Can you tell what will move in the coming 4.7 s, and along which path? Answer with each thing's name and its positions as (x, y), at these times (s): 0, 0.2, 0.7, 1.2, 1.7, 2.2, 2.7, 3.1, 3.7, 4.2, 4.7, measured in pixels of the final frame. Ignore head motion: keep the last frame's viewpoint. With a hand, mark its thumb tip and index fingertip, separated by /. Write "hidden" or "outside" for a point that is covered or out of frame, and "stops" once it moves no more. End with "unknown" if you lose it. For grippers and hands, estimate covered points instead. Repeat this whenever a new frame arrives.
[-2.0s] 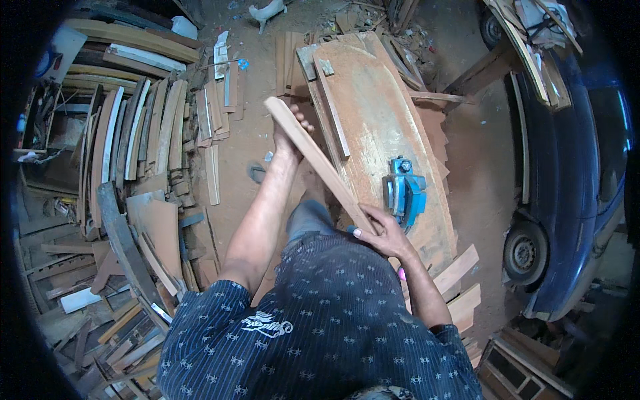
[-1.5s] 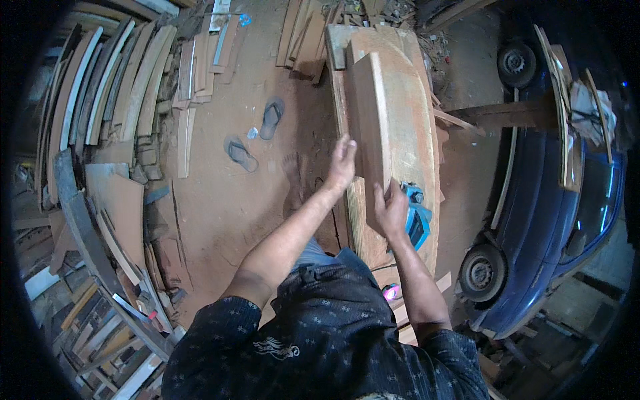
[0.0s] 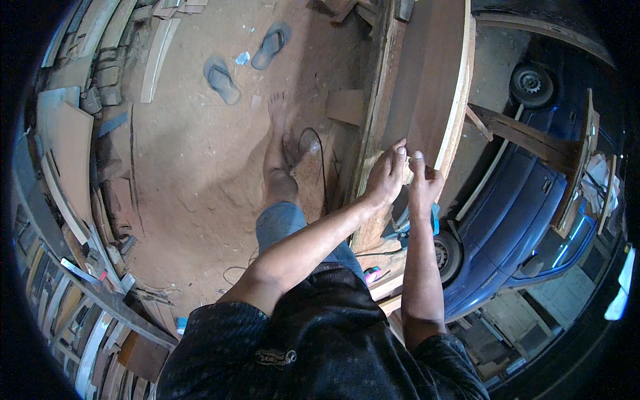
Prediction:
reddish wooden plank: (443, 85) (443, 87) (441, 82) (439, 83) (439, 93) (439, 101) (437, 106) (443, 94) (443, 94) (443, 94) (444, 78)
blue electric hand planer: (433, 220) (433, 220) (433, 220) (433, 220) (433, 220) (433, 220) (433, 220) (433, 220) (410, 204) (406, 199) (439, 242)
left hand: (401, 149)/(403, 141) (388, 148)/(392, 144) (306, 170)/(311, 165) (256, 219)/(240, 206) (222, 231)/(215, 226) (220, 234)/(214, 228) (221, 234)/(214, 229) (220, 230)/(214, 223) (207, 185)/(202, 176) (277, 105)/(267, 97) (446, 31)/(448, 7)
right hand: (416, 155)/(416, 154) (403, 149)/(403, 152) (401, 153)/(404, 155) (408, 147)/(413, 145) (415, 153)/(418, 150) (411, 161)/(414, 162) (412, 161)/(413, 163) (405, 174)/(415, 170) (405, 214)/(409, 206) (405, 208)/(410, 202) (448, 262)/(433, 260)

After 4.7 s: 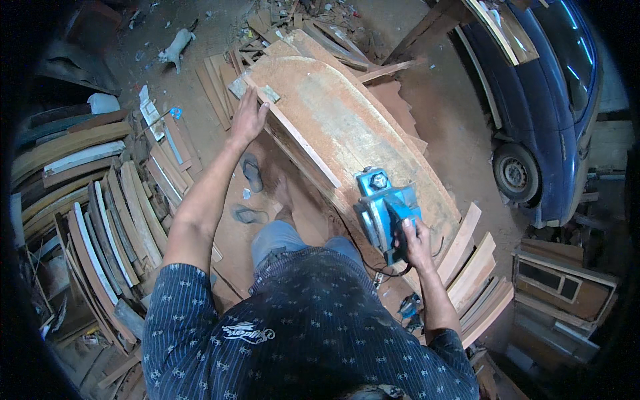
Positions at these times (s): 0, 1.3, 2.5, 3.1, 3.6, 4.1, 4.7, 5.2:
reddish wooden plank: (291, 133) (284, 112) (308, 155) (316, 149) (313, 139) (335, 171) (287, 119) (290, 127)
blue electric hand planer: (388, 214) (321, 163) (229, 81) (211, 69) (211, 69) (219, 80) (281, 124) (322, 163)
left hand: (267, 106)/(254, 90) (254, 90)/(257, 85) (253, 92)/(258, 87) (268, 99)/(267, 93) (256, 83)/(264, 80) (249, 84)/(265, 83) (247, 85)/(263, 86) (241, 84)/(259, 81)
right hand: (404, 221)/(399, 227) (345, 192)/(347, 187) (269, 76)/(275, 96) (245, 56)/(253, 74) (238, 54)/(249, 72) (258, 74)/(266, 90) (320, 155)/(324, 158) (353, 206)/(355, 199)

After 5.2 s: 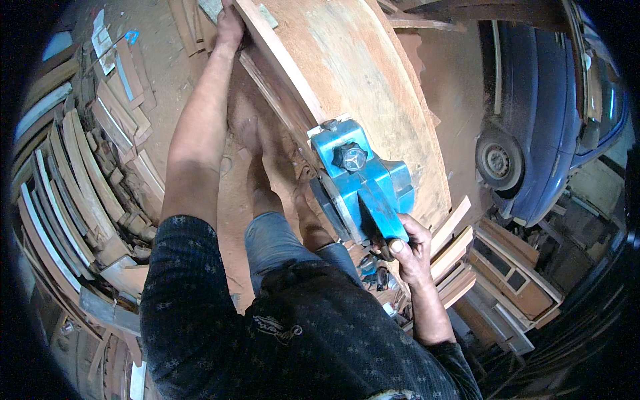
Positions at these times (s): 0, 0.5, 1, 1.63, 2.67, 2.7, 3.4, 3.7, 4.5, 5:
reddish wooden plank: (283, 68) (303, 98) (446, 182) (318, 97) (303, 80) (304, 79) (315, 78) (310, 78) (312, 81) (312, 83)
blue electric hand planer: (362, 183) (395, 249) (400, 196) (397, 206) stops
left hand: outside (289, 61)/(265, 10) (437, 203)/(433, 151) (333, 110)/(302, 93) unknown
right hand: (388, 246)/(381, 219) (428, 266)/(422, 248) (397, 214)/(423, 191) (354, 173)/(364, 168) (343, 151)/(355, 148) (342, 151)/(354, 147) (347, 170)/(357, 159) (341, 168)/(350, 158) (350, 166)/(355, 155) (347, 159)/(352, 154)

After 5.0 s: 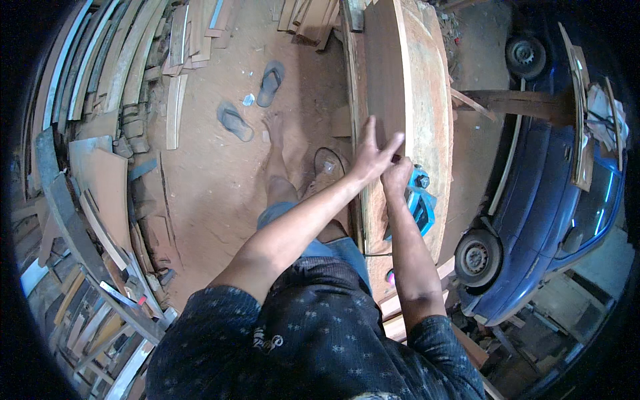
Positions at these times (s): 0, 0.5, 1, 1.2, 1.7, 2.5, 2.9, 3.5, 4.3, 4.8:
reddish wooden plank: (394, 75) (393, 79) (394, 96) (388, 107) (390, 124) (392, 105) (391, 109) (391, 121) (413, 102) (413, 102)
left hand: (397, 138)/(366, 119) (250, 228)/(231, 212) (235, 261)/(223, 252) (235, 263)/(221, 255) (238, 266)/(228, 260) (243, 273)/(229, 263) (244, 275)/(229, 265) (243, 274)/(229, 268) (235, 266)/(229, 255) (223, 219)/(216, 212)
right hand: (384, 152)/(389, 152) (382, 150)/(388, 149) (392, 150)/(397, 151) (391, 150)/(397, 149) (392, 147)/(397, 145) (395, 142)/(400, 142) (395, 146)/(398, 145) (392, 149)/(397, 147) (316, 254)/(318, 251) (395, 255)/(394, 249)

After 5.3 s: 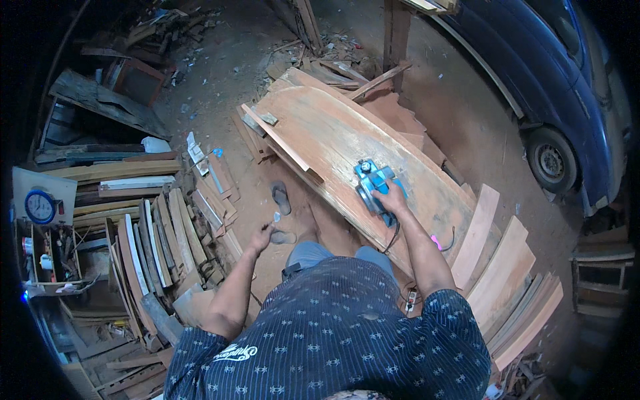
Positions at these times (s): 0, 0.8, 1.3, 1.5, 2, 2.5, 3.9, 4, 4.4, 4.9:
reddish wooden plank: (275, 139) (291, 149) (286, 141) (286, 140) (283, 135) (277, 128) (311, 160) (314, 161) (307, 155) (298, 148)
blue electric hand planer: (378, 188) (338, 183) (313, 176) (308, 171) (301, 161) (275, 137) (251, 116) (250, 115) (243, 107) (237, 106)
left hand: (274, 224)/(272, 225) (250, 108)/(246, 111) (257, 110)/(256, 110) (257, 110)/(257, 110) (258, 110)/(260, 112) (262, 111)/(262, 112) (337, 167)/(344, 153) (340, 171)/(346, 155) (337, 168)/(349, 158) (330, 170)/(334, 162)
right hand: (374, 191)/(384, 181) (348, 197)/(354, 201) (321, 193)/(330, 191) (316, 186)/(324, 185) (309, 171)/(317, 173) (282, 137)/(290, 145) (255, 107)/(264, 118) (254, 106)/(263, 117) (242, 98)/(254, 108) (235, 89)/(246, 101)

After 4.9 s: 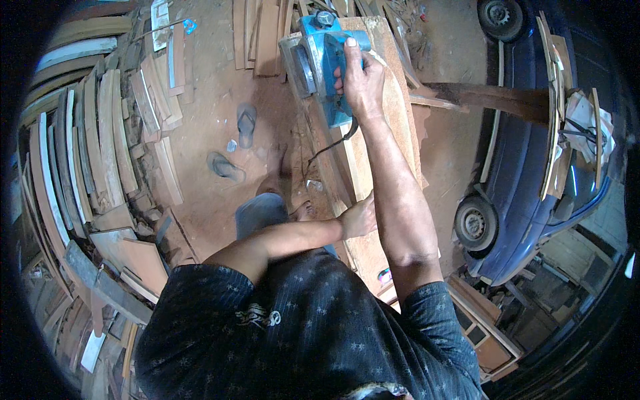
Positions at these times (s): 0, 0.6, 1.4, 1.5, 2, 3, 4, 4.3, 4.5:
reddish wooden plank: (347, 160) (357, 205) (334, 121) (334, 126) (345, 155) (364, 173) (343, 131) stops
blue electric hand planer: (327, 68) (346, 108) (365, 210) (367, 216) (382, 270) (368, 247) stops
left hand: (377, 228)/(379, 211) (353, 182)/(349, 176) (334, 78)/(324, 52) (333, 77)/(324, 52) (344, 136)/(357, 99) (354, 161)/(341, 144) (362, 152)/(337, 136) stops
right hand: (350, 42)/(340, 64) (369, 101)/(356, 115) (379, 237)/(373, 231) (380, 245)/(375, 239) (395, 284)/(390, 281) (369, 228)/(374, 220) (355, 190)/(362, 186) (355, 187)/(364, 185) (353, 186)/(362, 179)

